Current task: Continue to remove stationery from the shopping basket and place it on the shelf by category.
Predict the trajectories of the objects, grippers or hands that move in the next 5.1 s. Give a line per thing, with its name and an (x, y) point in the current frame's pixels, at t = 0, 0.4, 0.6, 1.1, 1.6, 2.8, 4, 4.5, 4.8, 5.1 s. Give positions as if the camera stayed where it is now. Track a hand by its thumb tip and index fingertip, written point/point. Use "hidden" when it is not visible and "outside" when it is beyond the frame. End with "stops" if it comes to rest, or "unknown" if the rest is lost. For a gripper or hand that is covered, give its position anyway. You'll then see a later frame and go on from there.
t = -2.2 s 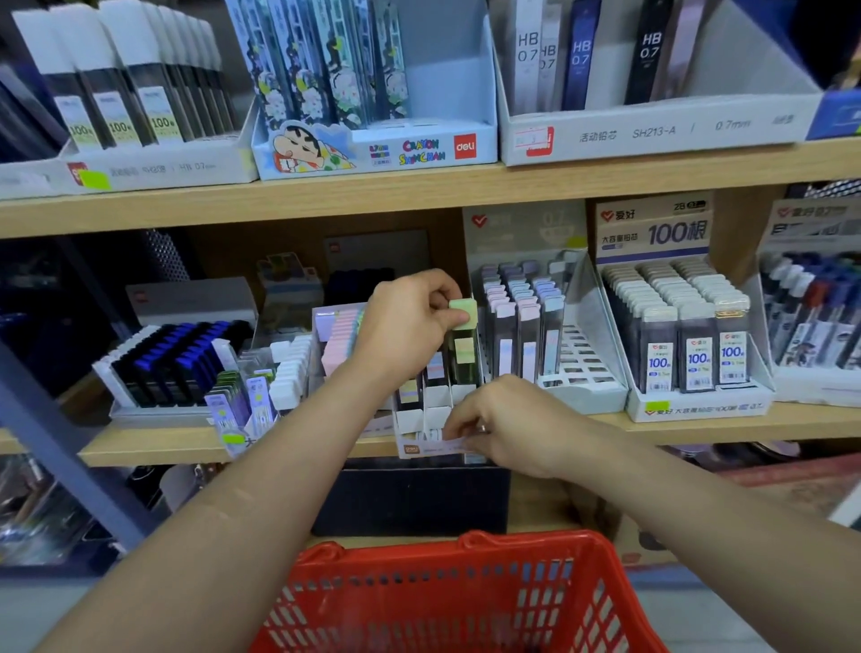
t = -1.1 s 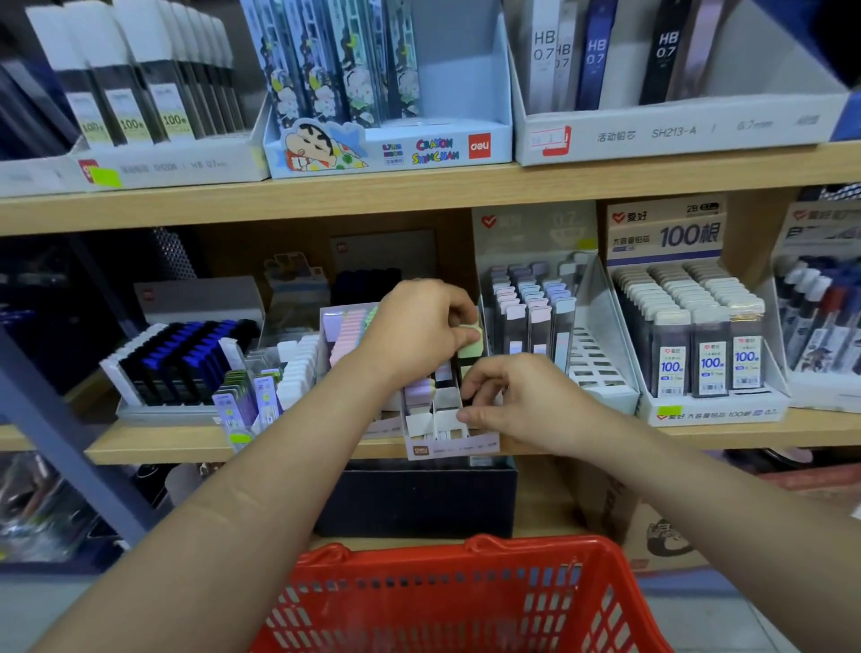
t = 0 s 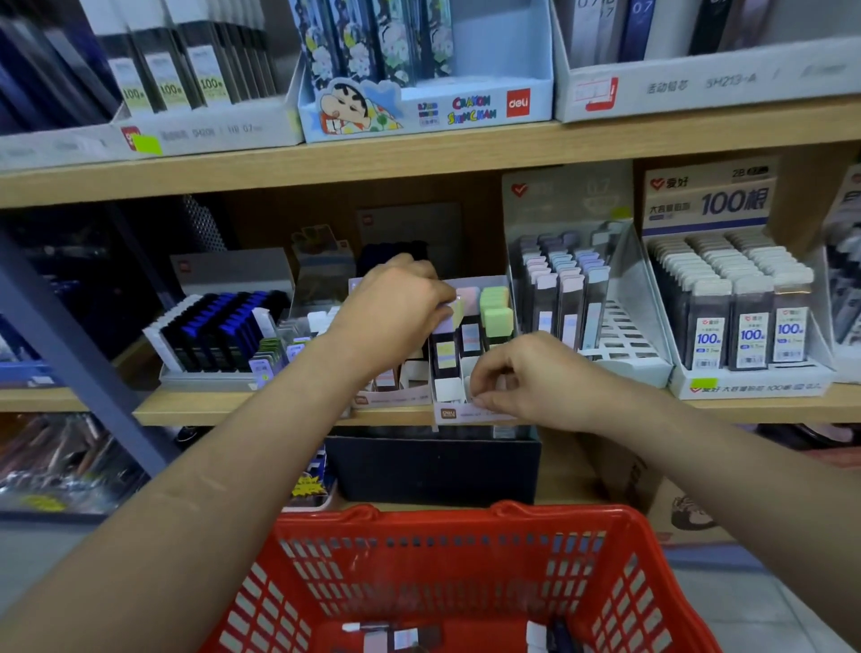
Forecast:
purple-capped pencil lead case: (445, 346) (446, 354) (446, 360) (449, 372) stops
purple-capped pencil lead case: hidden hidden hidden hidden hidden hidden hidden hidden (414, 646) (417, 610)
dark blue HB 0.7 lead case: hidden hidden hidden hidden hidden hidden (430, 643) (439, 642) (442, 628) (438, 585)
slim shiny lilac lead case: hidden hidden hidden hidden hidden hidden outside outside outside (360, 648)
left hand: (452, 302)/(447, 293) (451, 330)/(455, 300) (448, 349)/(455, 315) (455, 377)/(465, 334) (448, 463)/(467, 478) outside (388, 647)/outside outside (410, 618)/(403, 611) (408, 616)/(402, 626)
right hand: (473, 400)/(470, 400) (478, 384)/(475, 387) (480, 403)/(491, 410) (503, 435)/(533, 435) (483, 533)/(481, 539) outside/(526, 628) outside (434, 643)/outside (443, 634)/outside (443, 612)/(435, 607)

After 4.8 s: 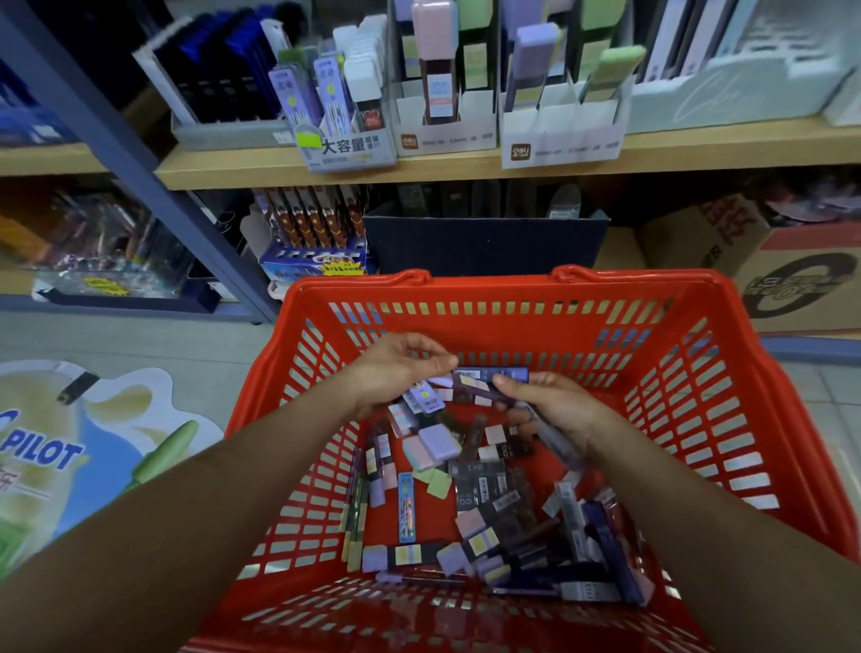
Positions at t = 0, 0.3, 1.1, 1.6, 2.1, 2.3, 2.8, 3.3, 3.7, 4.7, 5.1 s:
purple-capped pencil lead case: (464, 388) (471, 354) (453, 275) (421, 156) (463, 117) (426, 67) outside outside outside (524, 38) (521, 44)
dark blue HB 0.7 lead case: (491, 376) (492, 336) (482, 321) hidden hidden hidden hidden hidden hidden outside outside
slim shiny lilac lead case: (422, 396) (418, 380) (367, 292) (451, 216) (463, 219) (489, 215) (541, 68) (595, 88) (701, 39) hidden hidden
purple-capped pencil lead case: (430, 429) (420, 415) (364, 330) (492, 212) (524, 195) (545, 171) outside outside outside outside outside
pink-capped pencil lead case: (412, 440) (398, 424) (336, 343) (504, 236) (548, 210) (579, 171) outside outside outside outside outside
silver HB 0.7 lead case: (550, 434) (569, 403) (533, 392) (463, 346) (488, 319) (523, 313) (643, 145) (717, 152) (845, 80) hidden hidden
left hand: (464, 362)/(454, 362) (463, 357)/(456, 368) (424, 266)/(430, 273) (406, 172)/(423, 190) (429, 125)/(448, 147) (400, 50)/(404, 55) outside outside outside outside (518, 7)/outside
right hand: (492, 380)/(492, 397) (498, 355)/(487, 356) (467, 325)/(437, 296) (447, 209)/(420, 223) (469, 199)/(466, 207) (489, 174)/(483, 175) outside/(521, 25) (538, 41)/(558, 56) outside (618, 12)/outside outside

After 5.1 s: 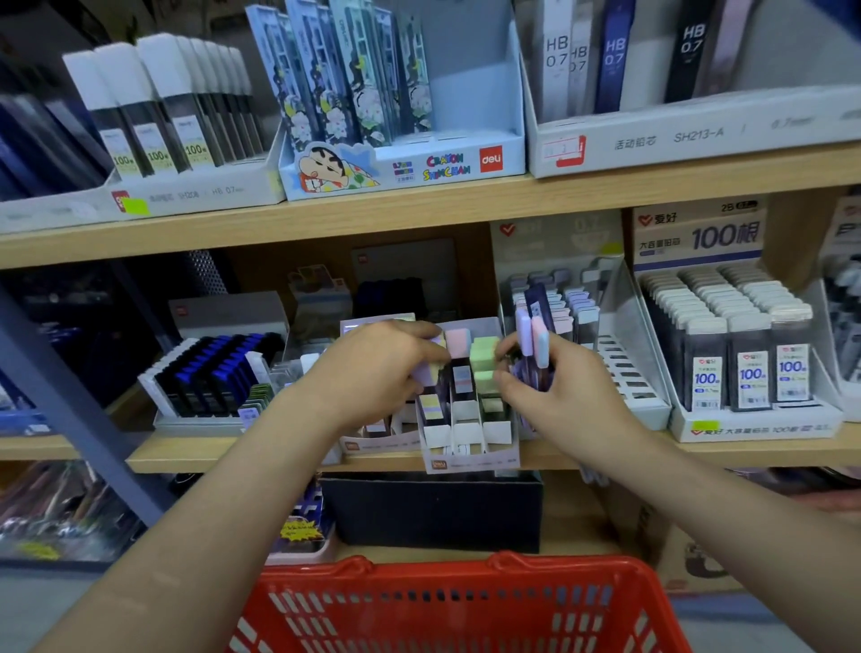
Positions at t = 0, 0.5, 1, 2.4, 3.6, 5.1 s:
dark blue HB 0.7 lead case: (540, 304) (542, 294) (508, 376) (475, 344) (420, 330) (619, 34)
slim shiny lilac lead case: hidden hidden (570, 469) (536, 407) (500, 413) (826, 51)
purple-capped pencil lead case: (526, 350) (528, 336) (552, 399) (556, 358) (516, 324) (849, 61)
pink-capped pencil lead case: (541, 358) (542, 340) (576, 391) (580, 350) (548, 313) outside
silver HB 0.7 lead case: hidden hidden (654, 479) (607, 462) (628, 450) (824, 231)
left hand: (426, 371)/(461, 347) (491, 349)/(498, 329) (492, 334)/(494, 326) (440, 365)/(451, 348) (376, 258)/(388, 234) outside
right hand: (497, 369)/(498, 362) (498, 355)/(500, 348) (523, 443)/(507, 430) (501, 360)/(504, 354) (452, 356)/(453, 357) outside/(739, 72)

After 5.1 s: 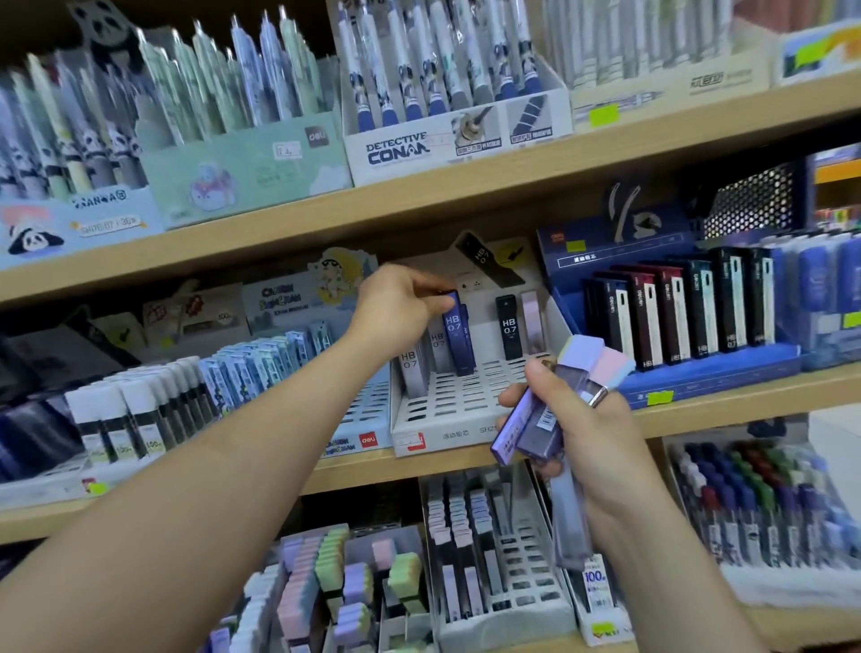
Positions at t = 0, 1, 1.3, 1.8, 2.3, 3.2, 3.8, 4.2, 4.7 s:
slim shiny lilac lead case: (515, 424) (500, 430) (411, 441) (317, 516) (155, 596) outside stops
purple-capped pencil lead case: (558, 396) (541, 400) (472, 412) (376, 480) (288, 632) outside outside (236, 642) (235, 567)
pink-capped pencil lead case: (589, 397) (571, 394) (504, 403) (403, 458) (306, 610) outside outside outside (355, 598)
silver HB 0.7 lead case: (568, 512) (554, 518) (494, 540) (431, 609) outside outside outside outside outside
left hand: (453, 296)/(452, 281) (465, 295)/(467, 308) (432, 462)/(431, 411) (329, 515)/(355, 512) (154, 565)/(164, 556) (216, 641)/(220, 620) (224, 597)/(234, 582) (212, 585)/(214, 590) (207, 544)/(216, 518)
right hand: (524, 364)/(509, 390) (507, 364)/(509, 377) (434, 381)/(434, 404) (329, 473)/(335, 483) (247, 609)/(264, 649) outside outside (235, 628)/outside (325, 554)/(316, 568)

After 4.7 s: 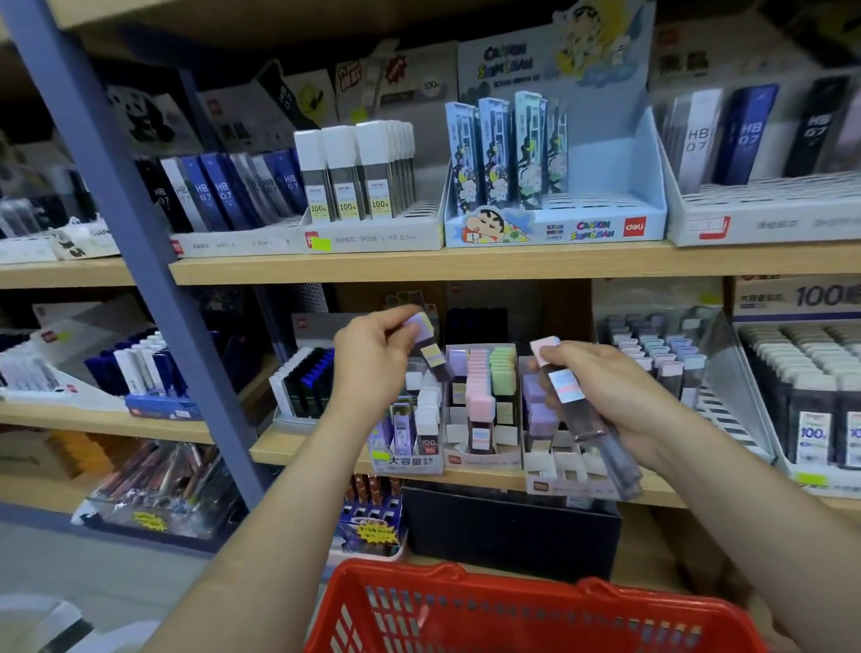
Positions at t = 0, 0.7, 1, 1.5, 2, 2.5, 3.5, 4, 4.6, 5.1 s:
purple-capped pencil lead case: (430, 349) (457, 375) (458, 377) hidden hidden hidden (474, 371) (474, 371) hidden hidden
pink-capped pencil lead case: (568, 390) (525, 412) (525, 419) (515, 407) (497, 373) (535, 360) (568, 393) hidden hidden hidden
silver HB 0.7 lead case: (616, 460) (625, 470) (615, 479) (601, 477) (642, 476) (735, 452) (677, 430) (656, 405) (594, 364) (613, 384)
silver HB 0.7 lead case: hidden hidden hidden hidden hidden hidden (692, 441) (658, 412) (615, 374) (639, 375)
left hand: (406, 323)/(409, 304) (449, 358)/(452, 346) (451, 350)/(455, 339) (488, 348)/(510, 358) (457, 331)/(468, 328) (497, 320)/(516, 307) (557, 356)/(568, 347) (688, 400)/(642, 390) (615, 374)/(583, 372) (641, 331)/(645, 323)
right hand: (538, 347)/(522, 360) (524, 387)/(509, 378) (512, 389)/(508, 396) (503, 379)/(488, 385) (511, 409)/(493, 411) (608, 393)/(602, 379) (652, 389)/(627, 359) (652, 331)/(656, 327) (593, 353)/(572, 360) (598, 362)/(578, 377)

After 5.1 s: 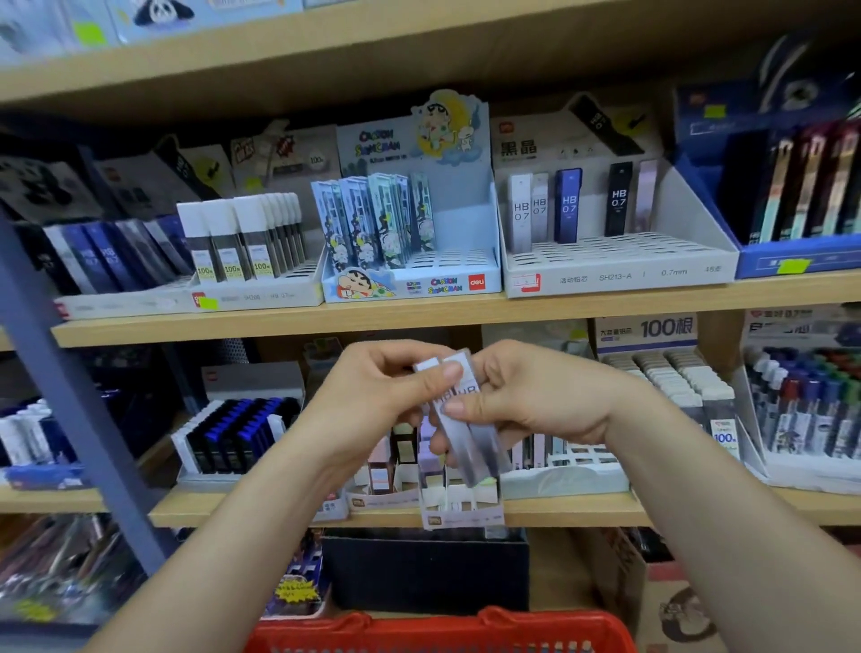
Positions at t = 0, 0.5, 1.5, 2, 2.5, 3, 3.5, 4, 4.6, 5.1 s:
silver HB 0.7 lead case: (451, 420) (528, 226) (535, 199) (537, 199) (531, 211) (531, 211) (531, 211) (531, 211) (531, 211) hidden
silver HB 0.7 lead case: (476, 411) (570, 206) (644, 180) (632, 179) (627, 185) (572, 144) (551, 192) (548, 203) (586, 184) hidden
left hand: (460, 374)/(471, 366) (505, 196)/(504, 164) (526, 152)/(537, 139) (528, 154)/(549, 138) (531, 177)/(537, 155) (549, 110)/(548, 94) (553, 158)/(548, 151) (547, 168)/(547, 170) (509, 269)/(554, 278) outside
right hand: (438, 401)/(431, 415) (570, 249)/(543, 254) (627, 218)/(639, 186) (613, 224)/(630, 200) (616, 218)/(617, 201) (649, 203)/(628, 192) (623, 231)/(615, 265) (629, 222)/(646, 274) (584, 233)/(558, 251) outside

